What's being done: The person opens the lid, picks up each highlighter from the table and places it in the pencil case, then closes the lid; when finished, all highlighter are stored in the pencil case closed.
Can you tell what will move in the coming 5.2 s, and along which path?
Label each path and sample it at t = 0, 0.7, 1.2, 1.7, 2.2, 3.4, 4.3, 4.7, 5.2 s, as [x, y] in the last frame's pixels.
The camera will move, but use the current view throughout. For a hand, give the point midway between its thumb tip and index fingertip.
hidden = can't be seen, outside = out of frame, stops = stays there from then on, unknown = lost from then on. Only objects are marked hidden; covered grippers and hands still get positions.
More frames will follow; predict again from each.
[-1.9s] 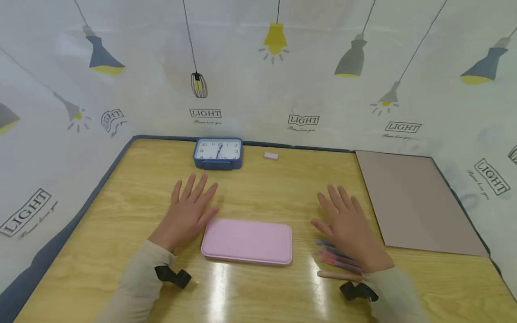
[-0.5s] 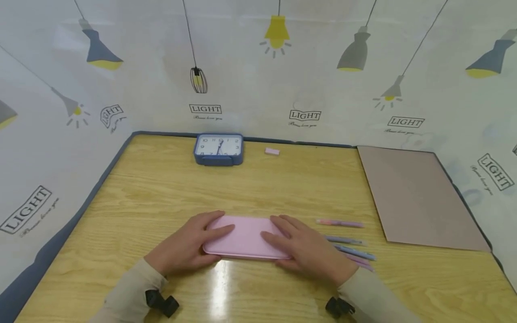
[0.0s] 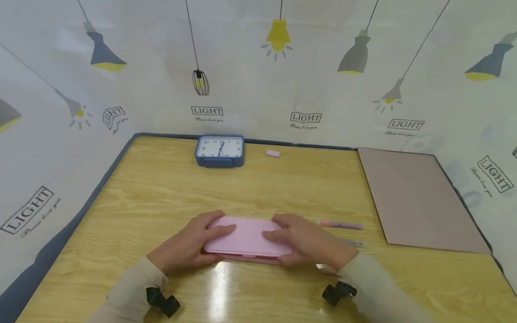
pink pencil case: [248, 238] [250, 237] [252, 230] stops
pink and purple highlighter: [341, 225] [341, 225] [341, 225] [341, 225] [341, 225] [335, 222] [306, 227] [269, 237] [258, 239]
left hand: [231, 240] [216, 223] [218, 221] stops
right hand: [269, 242] [279, 216] [287, 197] [291, 196] [329, 199] [333, 217] [305, 223] [271, 230] [260, 234]

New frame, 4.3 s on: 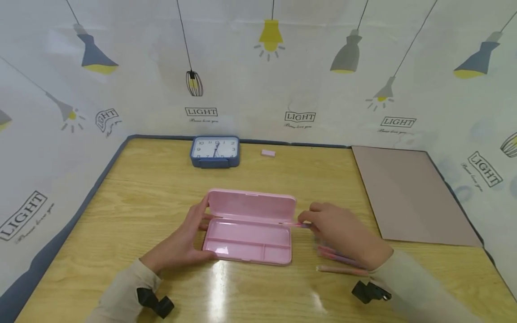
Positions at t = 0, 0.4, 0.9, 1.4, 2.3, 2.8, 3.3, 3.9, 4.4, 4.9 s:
pink and purple highlighter: [301, 225] [265, 236] [254, 238] [255, 240] [262, 240] stops
gray-blue highlighter: [336, 238] [336, 238] [336, 238] [336, 238] [336, 238] [335, 239] [337, 233] [290, 237] [256, 238] [254, 236]
right hand: [301, 222] [267, 230] [256, 233] [259, 231] [328, 222] [338, 233] [338, 230] [297, 234] [263, 234] [262, 231]

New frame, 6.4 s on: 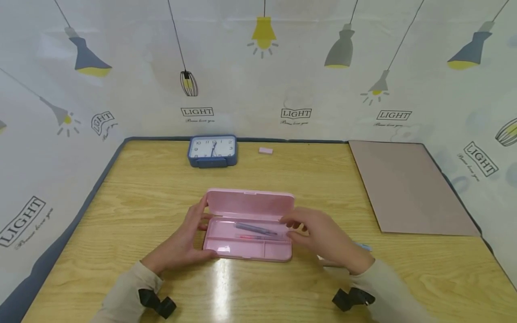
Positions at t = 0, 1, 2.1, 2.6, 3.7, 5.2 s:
light blue highlighter: [364, 248] [343, 243] [342, 236] [320, 236] [251, 232] [255, 231]
right hand: [283, 225] [347, 235] [346, 234] [322, 234] [259, 227] [316, 223]

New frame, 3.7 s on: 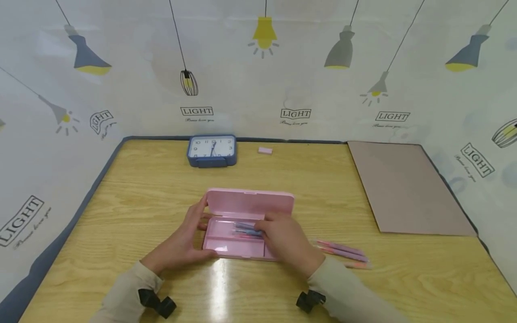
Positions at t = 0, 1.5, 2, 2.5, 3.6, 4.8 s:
pink and purple highlighter: [342, 248] [342, 248] [342, 248] [337, 246] [336, 241] [262, 236]
right hand: [259, 227] [315, 223] [342, 235] [339, 242] [338, 240] [274, 231]

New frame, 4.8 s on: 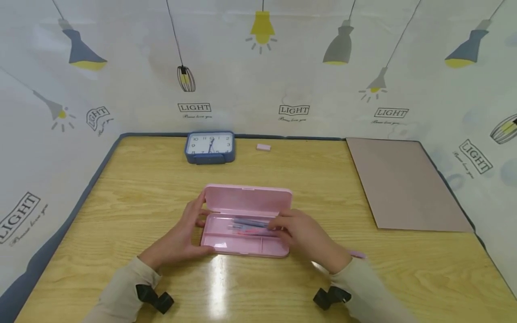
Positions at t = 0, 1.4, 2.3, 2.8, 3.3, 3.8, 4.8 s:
pink and purple highlighter: [260, 232] [249, 229] [255, 230] stops
pink and purple highlighter: [355, 254] [355, 254] [355, 254] [355, 254] [335, 248] [334, 247] [308, 236]
right hand: [272, 228] [257, 225] [296, 225] [324, 235] [336, 243] [338, 245] [313, 234]

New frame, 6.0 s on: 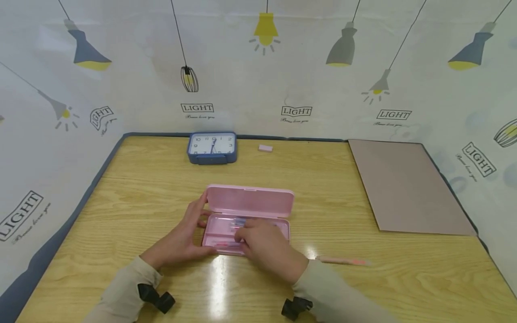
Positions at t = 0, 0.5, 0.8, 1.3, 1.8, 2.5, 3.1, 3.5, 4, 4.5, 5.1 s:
peach highlighter: [344, 261] [344, 261] [344, 261] [344, 261] [344, 261] [344, 261] [340, 265] [338, 266] [326, 258] [286, 245] [252, 239]
right hand: [240, 238] [236, 242] [234, 242] [246, 236] [290, 235] [347, 248] [346, 258] [343, 260] [333, 253] [297, 241] [258, 236]

